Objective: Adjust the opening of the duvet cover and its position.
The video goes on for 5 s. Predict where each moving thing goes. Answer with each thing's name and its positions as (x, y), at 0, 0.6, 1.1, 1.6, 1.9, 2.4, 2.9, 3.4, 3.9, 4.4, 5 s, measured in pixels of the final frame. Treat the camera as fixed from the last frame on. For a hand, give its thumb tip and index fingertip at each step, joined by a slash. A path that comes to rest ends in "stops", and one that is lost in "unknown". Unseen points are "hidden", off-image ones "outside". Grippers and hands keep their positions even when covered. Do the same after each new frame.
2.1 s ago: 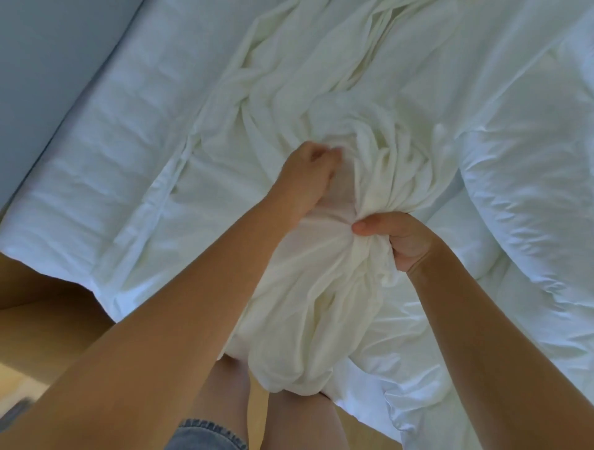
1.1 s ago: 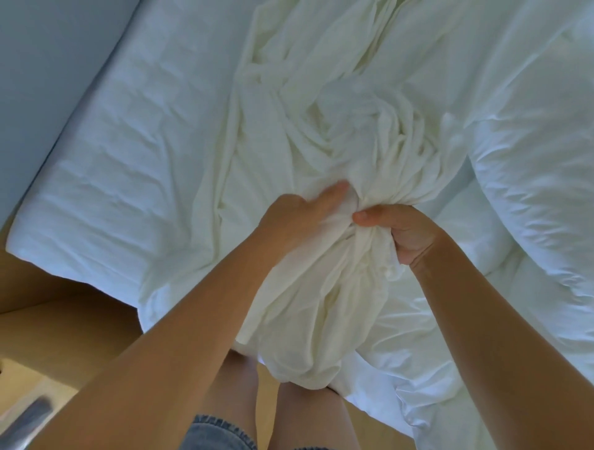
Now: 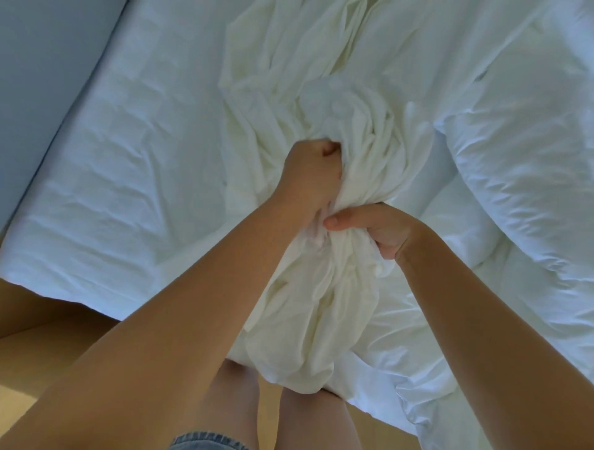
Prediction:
off-white duvet cover: (329, 176) (328, 165) (334, 158) (322, 180) (304, 188) (289, 189) (288, 193) (290, 194) (289, 193) (296, 180) (304, 183)
left hand: (333, 156)/(343, 172) (314, 190)/(313, 211) (321, 106)/(312, 131) (256, 210)/(261, 227) (168, 219)/(156, 239) (182, 232)/(182, 224) (210, 238)/(216, 232) (179, 230)/(181, 256) (222, 228)/(196, 209) (294, 201)/(301, 212) (294, 219)/(294, 225)
right hand: (324, 230)/(304, 213) (330, 221)/(308, 201) (351, 233)/(325, 209) (338, 231)/(319, 216) (326, 233)/(307, 222) (306, 232)/(296, 224) (294, 228)/(286, 220) (296, 230)/(288, 218) (296, 229)/(289, 216) (307, 234)/(293, 219) (308, 228)/(296, 213)

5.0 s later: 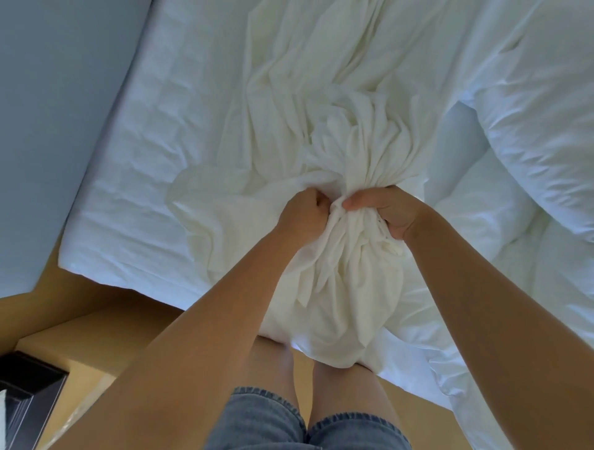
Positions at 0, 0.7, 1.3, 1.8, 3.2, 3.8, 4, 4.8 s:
off-white duvet cover: (334, 167) (354, 155) (356, 151) (384, 154) (353, 156) (345, 174) (346, 160) (352, 166)
left hand: (326, 203)/(324, 209) (367, 99)/(356, 123) (351, 178)/(335, 196) (390, 107)/(383, 140) (348, 210)/(332, 205) (361, 193)/(354, 214) (360, 174)/(357, 192) (359, 200)/(358, 208)
right hand: (342, 210)/(328, 197) (335, 184)/(322, 169) (367, 194)/(332, 181) (383, 210)/(342, 196) (382, 195)/(364, 181) (373, 218)/(350, 200) (373, 216)/(353, 196) (377, 209)/(356, 194)

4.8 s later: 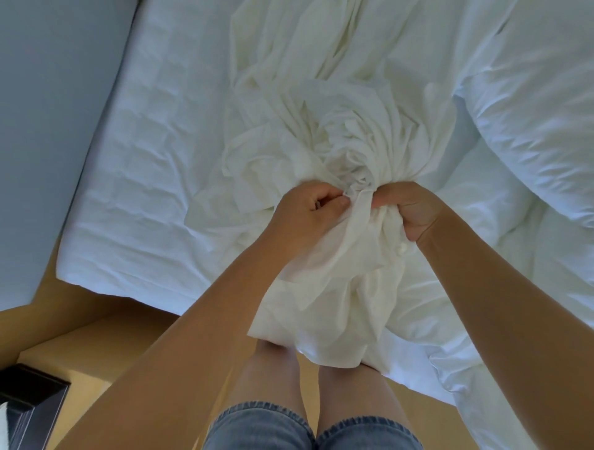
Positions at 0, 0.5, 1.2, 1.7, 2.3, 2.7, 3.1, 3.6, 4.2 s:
off-white duvet cover: (334, 162) (350, 149) (332, 153) (326, 157) (329, 166) (332, 167) (331, 168) (329, 155) (333, 155)
left hand: (344, 197)/(344, 204) (334, 130)/(337, 144) (329, 167)/(314, 175) (333, 191)/(316, 173) (297, 181)/(314, 179) (281, 208)/(279, 199) (306, 179)/(300, 210) (308, 125)/(307, 154) (316, 135)/(324, 148)
right hand: (362, 205)/(340, 190) (348, 182)/(319, 167) (342, 192)/(324, 179) (338, 197)/(323, 184) (337, 195)/(320, 188) (358, 209)/(340, 191) (346, 212)/(326, 196) (334, 204)/(318, 191) (342, 216)/(319, 201)

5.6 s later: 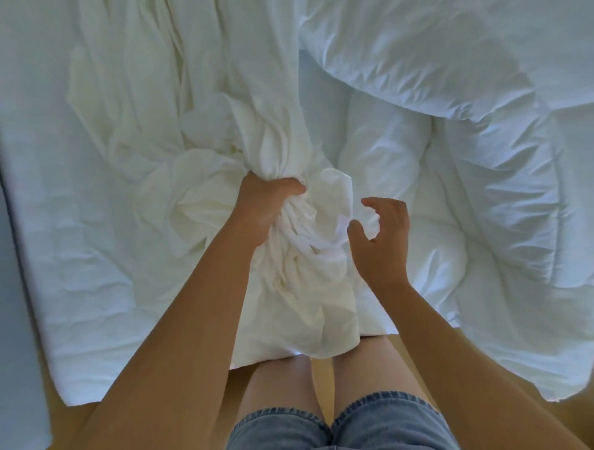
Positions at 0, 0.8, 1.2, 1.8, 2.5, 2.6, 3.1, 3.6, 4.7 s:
off-white duvet cover: (246, 162) (118, 114) (29, 140) (82, 181) (88, 182) (90, 185) (106, 188) (105, 187) (117, 186)
white quilted duvet: (473, 176) (469, 72) (234, 92) (220, 153) (202, 164) (215, 162) (213, 167) (209, 167) (207, 170)
left hand: (307, 188)/(296, 175) (120, 225)/(138, 168) (100, 229)/(104, 216) (106, 231)/(122, 221) (21, 179)/(121, 175) (29, 187)/(111, 180) (126, 212)/(132, 210) (129, 212)/(137, 208) (129, 218)/(138, 221)
right hand: (347, 222)/(357, 198) (245, 19)/outside (114, 190)/(60, 132) (105, 234)/(112, 215) (83, 245)/(102, 220) (101, 234)/(116, 211) (114, 216)/(110, 211) (106, 212)/(110, 209) (93, 249)/(122, 224)

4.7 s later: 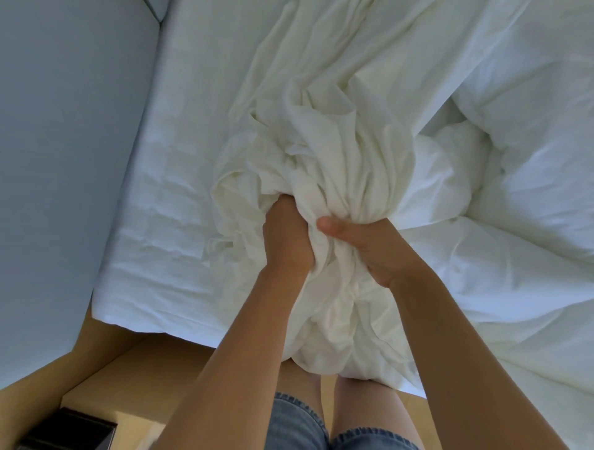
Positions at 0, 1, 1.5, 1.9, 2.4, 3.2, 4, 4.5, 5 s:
off-white duvet cover: (329, 167) (347, 167) (381, 231) (424, 322) (375, 254) (361, 218) (479, 171) (484, 132) (469, 130)
white quilted duvet: (506, 223) (536, 231) (555, 259) (586, 263) outside stops
left hand: (307, 195)/(304, 199) (288, 160)/(259, 178) (302, 342)/(271, 388) (167, 365)/(169, 384) (297, 371)/(284, 345) (334, 236)/(306, 216) (509, 147)/(506, 150) (569, 112)/(511, 136) (520, 112)/(468, 115)
right hand: (316, 225)/(316, 203) (355, 217)/(365, 212) (401, 273)/(407, 271) (462, 349)/(467, 334) (393, 354)/(422, 298) (440, 253)/(464, 241) (523, 161)/(487, 166) (490, 151)/(475, 137) (442, 173)/(448, 192)

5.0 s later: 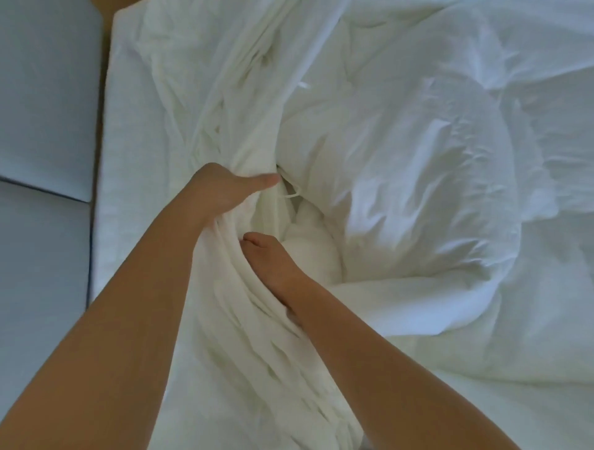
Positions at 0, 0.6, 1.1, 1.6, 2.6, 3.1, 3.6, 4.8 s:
off-white duvet cover: (237, 204) (277, 189) (326, 149) (374, 138) (398, 142) (411, 143) (405, 176) (392, 266)
left hand: (273, 171)/(240, 190) (312, 132)/(318, 156) (401, 107)/(391, 137) (401, 113)/(365, 158) (419, 138)/(423, 147) (428, 97)/(395, 138) (516, 195)/(459, 201) (463, 344)/(449, 303)
right hand: (240, 241)/(241, 257) (300, 143)/(282, 162) (398, 129)/(371, 133) (506, 156)/(499, 125) (477, 143)/(434, 141) (508, 150)/(526, 149) (535, 200)/(517, 198) (499, 333)/(444, 314)

